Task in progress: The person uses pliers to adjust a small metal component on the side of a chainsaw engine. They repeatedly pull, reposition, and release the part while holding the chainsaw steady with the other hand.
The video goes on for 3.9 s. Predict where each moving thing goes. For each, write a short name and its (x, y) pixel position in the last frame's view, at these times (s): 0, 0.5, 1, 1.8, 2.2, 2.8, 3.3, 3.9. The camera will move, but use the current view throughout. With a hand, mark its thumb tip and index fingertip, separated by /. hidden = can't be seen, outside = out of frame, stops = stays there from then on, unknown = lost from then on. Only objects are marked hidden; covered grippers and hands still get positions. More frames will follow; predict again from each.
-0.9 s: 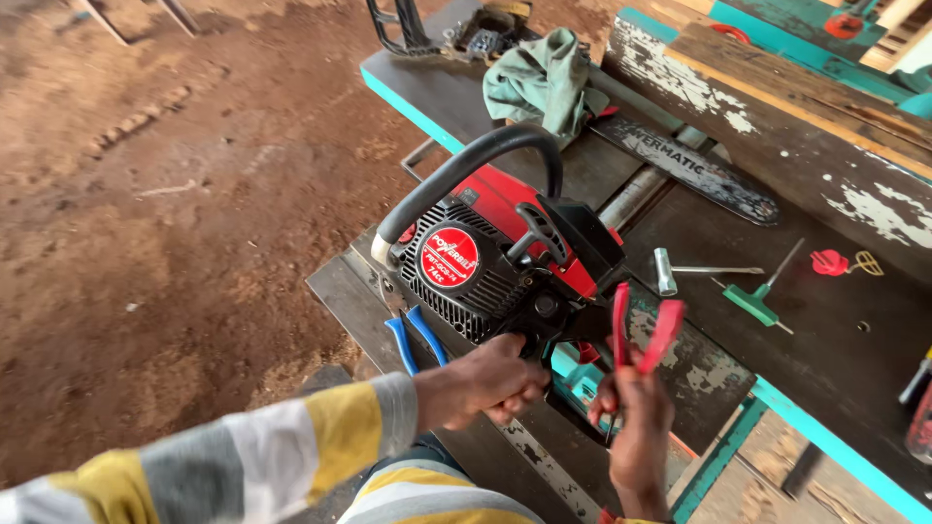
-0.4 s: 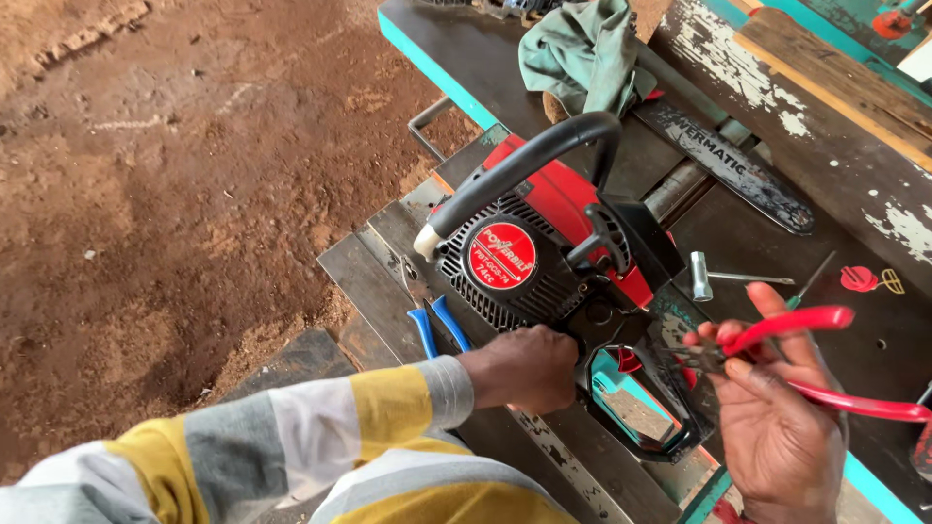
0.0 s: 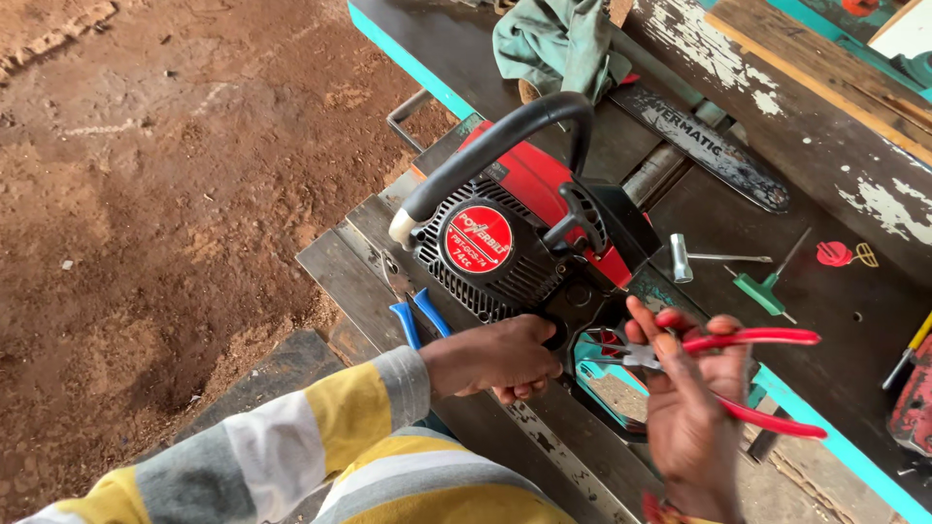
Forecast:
red-handled pliers: (706, 370) (702, 373) (645, 343) (698, 373) (660, 405) (620, 368) (575, 346) (552, 325)
left hand: (556, 373)/(550, 370) (562, 387)/(559, 377) (569, 365)/(536, 365) (564, 389)/(548, 375) (556, 398)/(548, 376) (549, 369)/(536, 376) (564, 374)/(549, 373) (557, 361)/(543, 366)
right hand: (670, 348)/(711, 321) (682, 357)/(686, 361) (616, 349)/(645, 311) (718, 363)/(791, 360) (637, 424)/(762, 411) (593, 398)/(692, 356) (545, 364)/(620, 310) (529, 337)/(590, 285)

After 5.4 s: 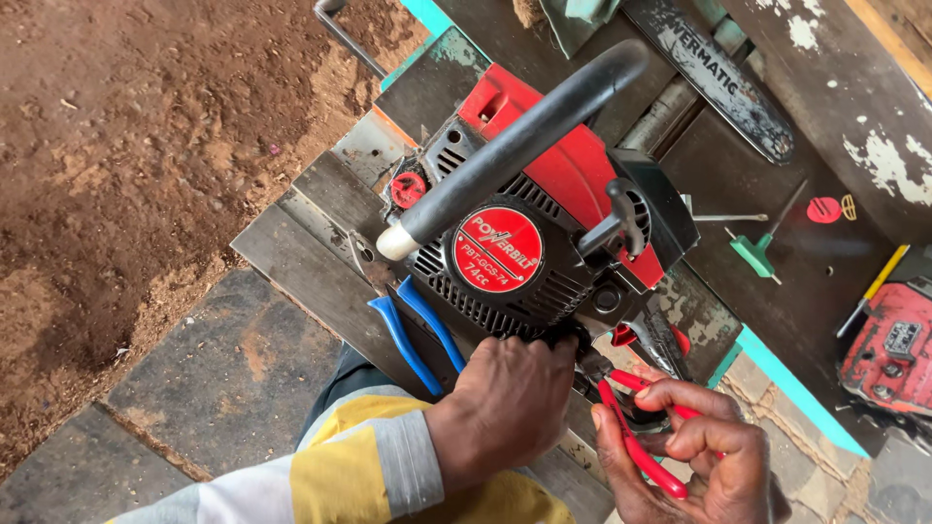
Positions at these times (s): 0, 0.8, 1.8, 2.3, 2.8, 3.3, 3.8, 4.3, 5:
red-handled pliers: (636, 408) (661, 406) (623, 444) (571, 430) (531, 442) (510, 436) (543, 476) (684, 439) (706, 393)
left hand: (551, 398)/(550, 350) (459, 378)/(481, 345) (587, 379)/(601, 355) (614, 395)/(594, 425) (578, 413)/(563, 446) (553, 418)/(548, 436) (570, 457)/(547, 429) (587, 419)/(555, 349) (568, 346)/(520, 340)
right hand: (599, 415)/(682, 423) (644, 416)/(735, 427) (586, 451)/(664, 496) (527, 453)/(574, 500) (505, 485)/(509, 517) (515, 470)/(526, 451) outside/(506, 476) (672, 503)/(640, 424) (691, 461)/(656, 389)

